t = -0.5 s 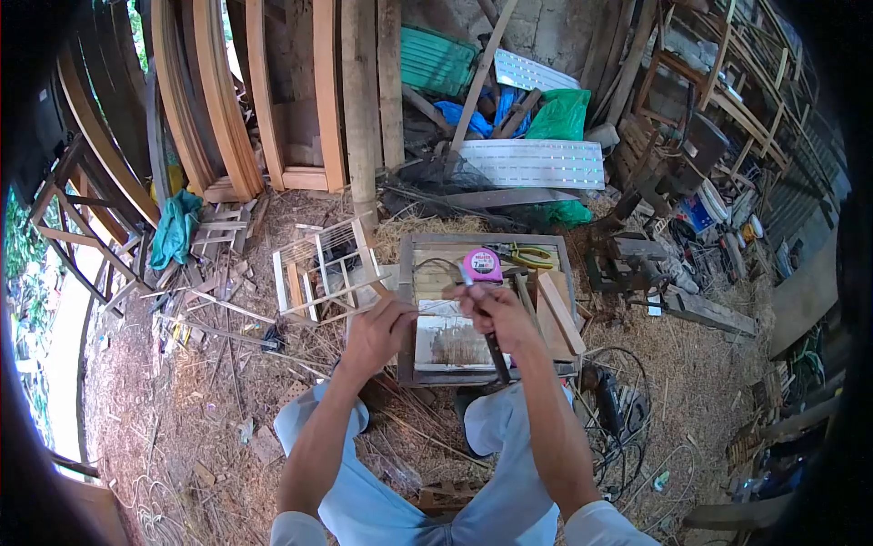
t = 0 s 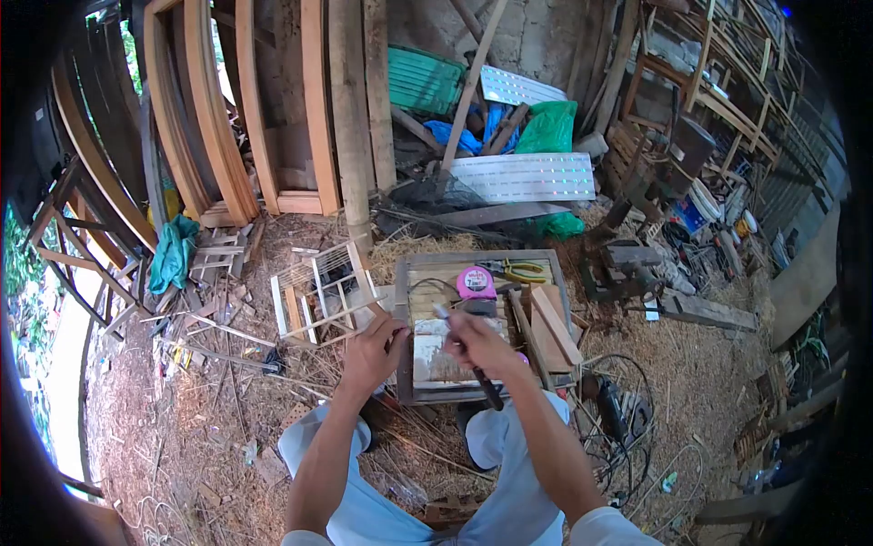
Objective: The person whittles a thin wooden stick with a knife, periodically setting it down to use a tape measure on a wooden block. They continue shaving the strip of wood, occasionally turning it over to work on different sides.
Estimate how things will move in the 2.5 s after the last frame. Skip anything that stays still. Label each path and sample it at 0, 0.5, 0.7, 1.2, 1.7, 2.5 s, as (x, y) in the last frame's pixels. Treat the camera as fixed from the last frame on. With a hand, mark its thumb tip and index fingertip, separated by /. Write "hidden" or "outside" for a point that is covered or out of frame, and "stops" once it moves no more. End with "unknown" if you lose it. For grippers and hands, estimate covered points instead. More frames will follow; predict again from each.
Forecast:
knife with long dark handle: (471, 358) (457, 357) (474, 349) (473, 353) (518, 333) (456, 355)
thin wooden stick: (400, 328) (408, 331) (410, 336) (388, 326) (371, 316) (415, 326)
left hand: (405, 330)/(402, 324) (416, 336)/(416, 329) (409, 338)/(410, 334) (394, 324)/(393, 319) (376, 323)/(376, 318) (414, 332)/(417, 326)
right hand: (455, 313)/(441, 319) (442, 316)/(426, 325) (459, 310)/(444, 320) (458, 311)/(447, 316) (525, 285)/(511, 293) (447, 310)/(432, 319)

